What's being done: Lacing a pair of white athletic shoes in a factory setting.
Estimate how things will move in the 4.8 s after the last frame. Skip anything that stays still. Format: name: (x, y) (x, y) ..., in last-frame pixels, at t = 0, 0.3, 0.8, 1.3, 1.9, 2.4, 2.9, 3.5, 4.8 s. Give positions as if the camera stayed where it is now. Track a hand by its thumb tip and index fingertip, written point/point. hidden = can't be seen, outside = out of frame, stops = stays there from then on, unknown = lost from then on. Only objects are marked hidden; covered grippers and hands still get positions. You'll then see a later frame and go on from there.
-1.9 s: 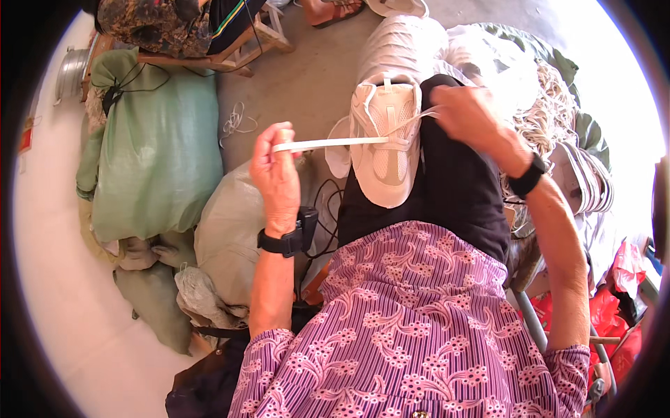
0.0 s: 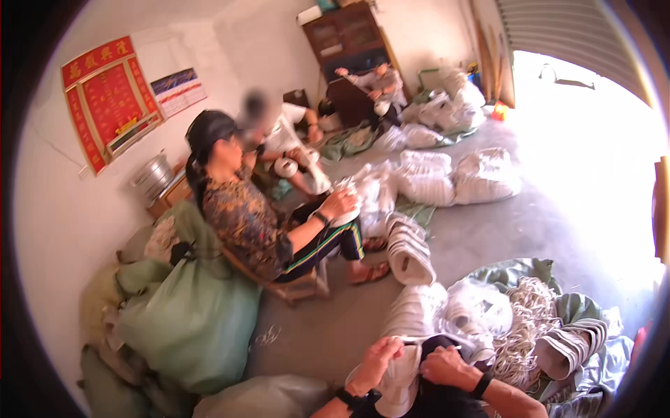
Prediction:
flat white shoelace: (410, 344) (410, 337) (398, 346) (355, 358) (413, 371) (408, 383) (402, 391) (406, 376) (431, 302)
left hand: (396, 342)/(402, 347) (403, 323)/(412, 324) (392, 291)/(406, 298) (328, 298)/(340, 301) (423, 383)/(428, 390) (399, 367)/(418, 368) (386, 362)/(404, 361) (412, 379)/(416, 398) (385, 365)/(382, 356)
right hand: (427, 373)/(428, 369) (420, 343)/(419, 347) (422, 303)/(424, 298) (398, 389)/(395, 393) (417, 354)/(404, 363) (408, 387)/(407, 394) (411, 404)/(409, 406) (411, 365)/(397, 372) (436, 286)/(437, 288)

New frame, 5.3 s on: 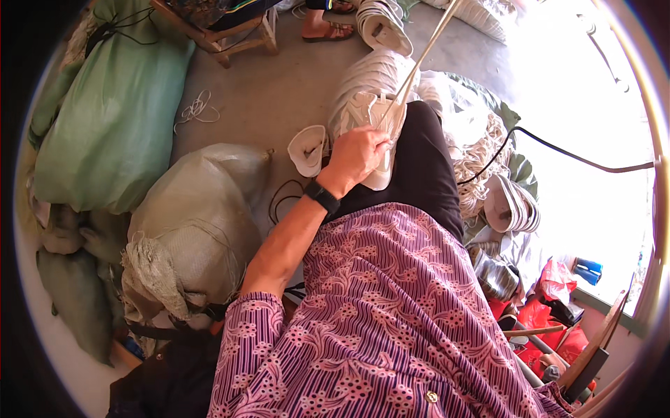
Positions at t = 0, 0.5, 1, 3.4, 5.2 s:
flat white shoelace: (417, 67) (416, 68) (404, 68) (478, 32) (428, 66)
left hand: (385, 145)/(385, 141) (389, 143)/(388, 141) (388, 145)/(381, 140) (373, 157)/(364, 128) (390, 142)/(387, 141)

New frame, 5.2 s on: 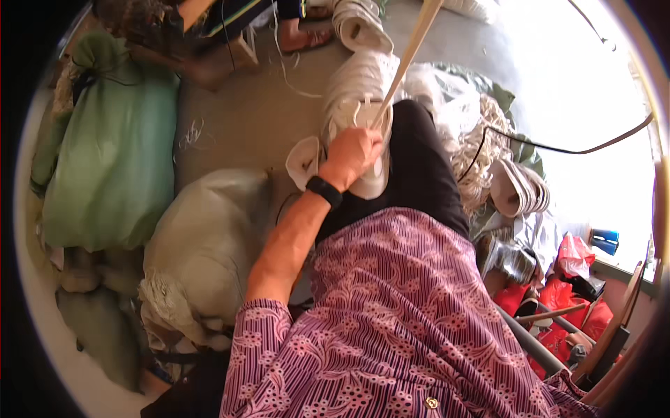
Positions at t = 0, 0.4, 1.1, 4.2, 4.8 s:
flat white shoelace: (404, 63) outside outside hidden hidden
left hand: (380, 146)/(377, 145) (381, 150)/(376, 147) (381, 154)/(372, 148) (367, 158)/(353, 141) (364, 92)/(366, 88)

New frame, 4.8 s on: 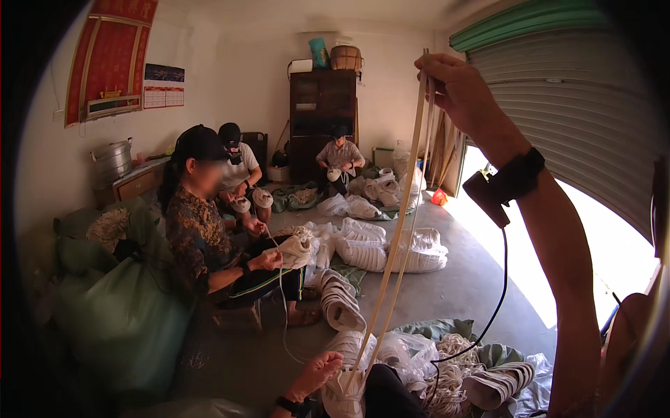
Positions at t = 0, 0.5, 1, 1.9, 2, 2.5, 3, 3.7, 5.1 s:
flat white shoelace: (401, 230) (414, 228) (354, 380) (323, 388) (321, 389) (316, 398) (296, 402) (315, 399) (340, 385)
left hand: (342, 364)/(344, 361) (388, 316)/(399, 316) (273, 323)/(281, 324) (215, 335)/(224, 335) (212, 341)/(220, 342) (166, 366)/(169, 364) (105, 345)/(107, 347) (298, 376)/(302, 380) (338, 387)/(340, 393)
right hand: (423, 58)/(418, 67) (431, 69)/(426, 77) (540, 232)/(537, 234) (378, 382)/(378, 381) (382, 382)/(382, 381) (385, 385)/(386, 384) (374, 393)/(374, 393) (367, 395)/(366, 393) (348, 386)/(342, 382)

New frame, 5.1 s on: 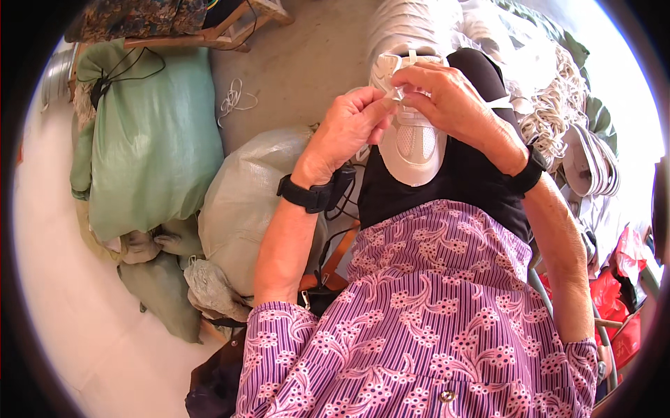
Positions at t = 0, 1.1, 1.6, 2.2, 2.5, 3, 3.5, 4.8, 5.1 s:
flat white shoelace: (398, 96) (406, 107) (403, 112) (412, 109) (415, 106) (428, 107) (370, 103) (459, 92) (455, 105)
left hand: (393, 102)/(398, 111) (398, 102)/(392, 109) (392, 108)/(397, 118) (404, 105)/(404, 116) (406, 107)/(405, 118) (406, 106)/(405, 116) (212, 100)/(222, 85) (343, 87)/(361, 88) (373, 64)/(363, 59)
right hand: (413, 98)/(402, 89) (426, 99)/(414, 94) (405, 97)/(402, 98) (423, 91)/(424, 89) (430, 86)/(427, 83) (466, 58)/(463, 53) (428, 90)/(426, 85) (592, 95)/(591, 83) (551, 81)/(549, 76)

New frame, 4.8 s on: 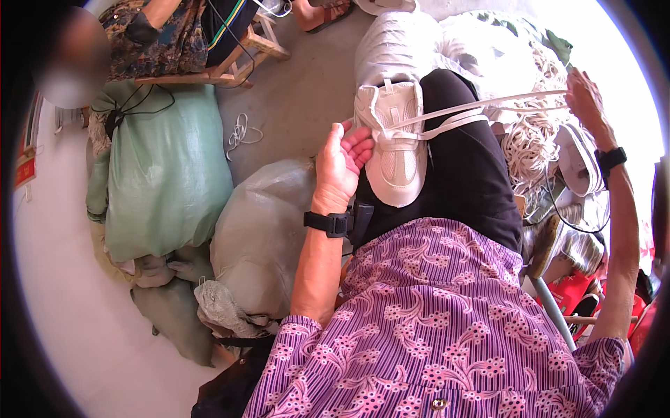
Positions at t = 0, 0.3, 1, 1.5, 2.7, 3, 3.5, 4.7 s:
flat white shoelace: (445, 113) (443, 125) (464, 112) (462, 114) (421, 119) (427, 113) (433, 116) (444, 106)
left hand: (334, 123)/(350, 122) (359, 98)/(352, 94) (386, 95)/(373, 92) (390, 95)/(386, 91) (409, 129)/(409, 135) (412, 126)/(415, 133) (419, 141)/(424, 136) (427, 129)/(428, 126)
right hand: (572, 91)/(570, 79) (531, 87)/(529, 81) (401, 125)/(405, 117) (413, 130)/(417, 129) (436, 140)/(436, 138) (432, 142)/(438, 144) (429, 146)/(428, 142) (433, 139)/(421, 125)

